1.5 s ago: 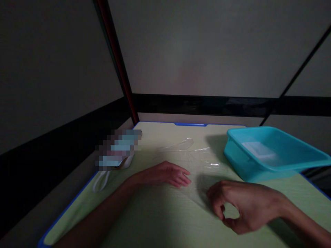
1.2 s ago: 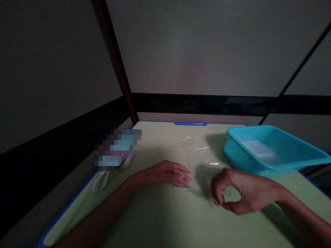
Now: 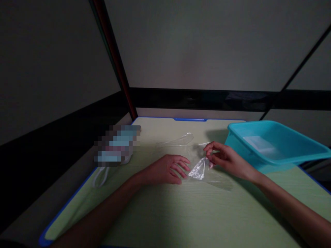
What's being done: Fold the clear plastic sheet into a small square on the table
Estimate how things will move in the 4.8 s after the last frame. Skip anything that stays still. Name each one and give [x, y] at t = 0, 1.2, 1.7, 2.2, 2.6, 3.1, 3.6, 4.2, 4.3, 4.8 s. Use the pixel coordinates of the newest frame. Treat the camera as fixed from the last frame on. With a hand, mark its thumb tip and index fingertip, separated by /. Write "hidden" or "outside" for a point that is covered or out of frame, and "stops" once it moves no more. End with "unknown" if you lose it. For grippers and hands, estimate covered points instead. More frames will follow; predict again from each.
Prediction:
clear plastic glove-shaped sheet: [188, 161] [185, 161] [185, 161] [185, 160] [185, 160] [185, 162] [188, 163] [187, 164] [187, 165] [185, 168]
left hand: [184, 186]/[191, 166] [199, 211]/[208, 178] [199, 213]/[208, 179] unknown
right hand: [209, 156]/[207, 154] [208, 161]/[200, 150] [204, 159]/[203, 147] [201, 160]/[200, 144] [200, 161]/[200, 145] [200, 161]/[200, 146] [202, 159]/[202, 143] [198, 164]/[197, 148] [196, 166]/[196, 149] [194, 169]/[193, 150]

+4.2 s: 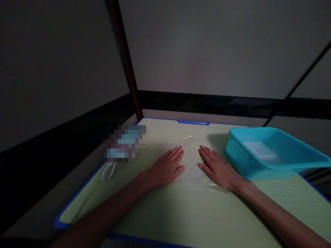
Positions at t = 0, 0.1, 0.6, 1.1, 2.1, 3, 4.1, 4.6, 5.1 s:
clear plastic glove-shaped sheet: [188, 165] [188, 166] [186, 169] [187, 168] [185, 168] [183, 166] [181, 165] [178, 167] [178, 168]
right hand: [199, 166]/[198, 150] [197, 167]/[197, 151] [195, 170]/[195, 152] [196, 170]/[196, 152] [203, 169]/[204, 150] [191, 146]/[183, 138] [189, 134]/[190, 136] [195, 144]/[195, 141] [196, 164]/[189, 155]

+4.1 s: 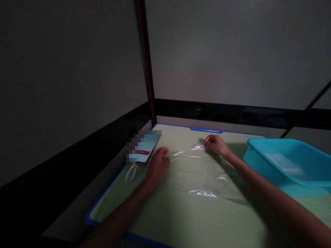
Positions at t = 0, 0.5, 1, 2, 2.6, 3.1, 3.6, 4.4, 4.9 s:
left hand: [166, 159]/[169, 152] [168, 159]/[170, 150] [172, 162]/[176, 151] [179, 166]/[178, 155] [175, 166]/[174, 154] [171, 161]/[177, 152] [178, 169]/[183, 165] [194, 173]/[193, 159] [176, 169]/[179, 156]
right hand: [203, 141]/[203, 143] [212, 152]/[211, 149] [214, 172]/[206, 162] [201, 185]/[199, 162] [204, 180]/[201, 159] [220, 159]/[212, 154] [216, 163]/[209, 158] [203, 188]/[198, 165] [207, 178]/[202, 159]

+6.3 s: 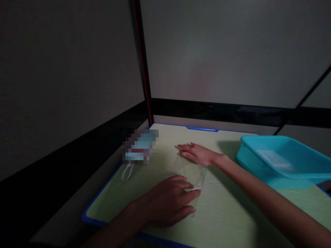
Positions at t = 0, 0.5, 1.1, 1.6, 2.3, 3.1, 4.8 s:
clear plastic glove-shaped sheet: [186, 174] [188, 176] [189, 177] [195, 183] [193, 183] [195, 182] [196, 186]
left hand: [194, 212]/[202, 194] [174, 195]/[184, 189] [176, 201]/[184, 196] unknown
right hand: [183, 155]/[176, 148] [211, 157]/[202, 149] [202, 164]/[199, 150] [215, 208]/[204, 165] [204, 169]/[203, 152] [217, 152]/[205, 142] [211, 174]/[208, 175]

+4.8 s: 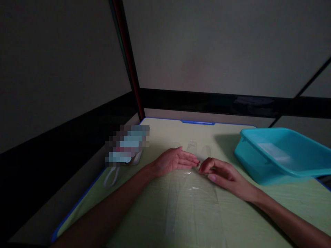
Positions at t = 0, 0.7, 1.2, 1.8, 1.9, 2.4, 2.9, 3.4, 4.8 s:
clear plastic glove-shaped sheet: [192, 189] [192, 190] [191, 188] [192, 156] [193, 156] [192, 157] [193, 158] [192, 160] [191, 161]
left hand: [184, 147]/[197, 159] [186, 151]/[200, 164] [186, 152]/[199, 164] [174, 136]/[198, 156] [172, 134]/[197, 154] [183, 148]/[195, 155] [182, 147]/[193, 151] [183, 149]/[194, 152] [169, 146]/[170, 138]
right hand: [210, 176]/[206, 176] [234, 247]/outside [229, 224]/[221, 233] [211, 144]/[213, 146] [209, 143]/[212, 145] [210, 140]/[212, 140] [207, 161]/[209, 154] [208, 160]/[208, 153] [208, 159]/[205, 152]

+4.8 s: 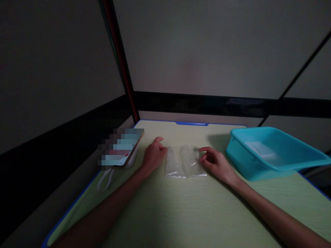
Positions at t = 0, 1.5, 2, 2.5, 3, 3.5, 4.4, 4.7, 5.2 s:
left hand: [164, 148]/[165, 140] [183, 166]/[187, 151] [183, 171]/[185, 154] [187, 172]/[191, 149] [200, 198]/[208, 175] [190, 181]/[199, 164] [188, 188]/[198, 166] [188, 191]/[200, 172] [188, 191]/[199, 173]
right hand: [201, 160]/[198, 153] [195, 193]/[187, 165] unknown

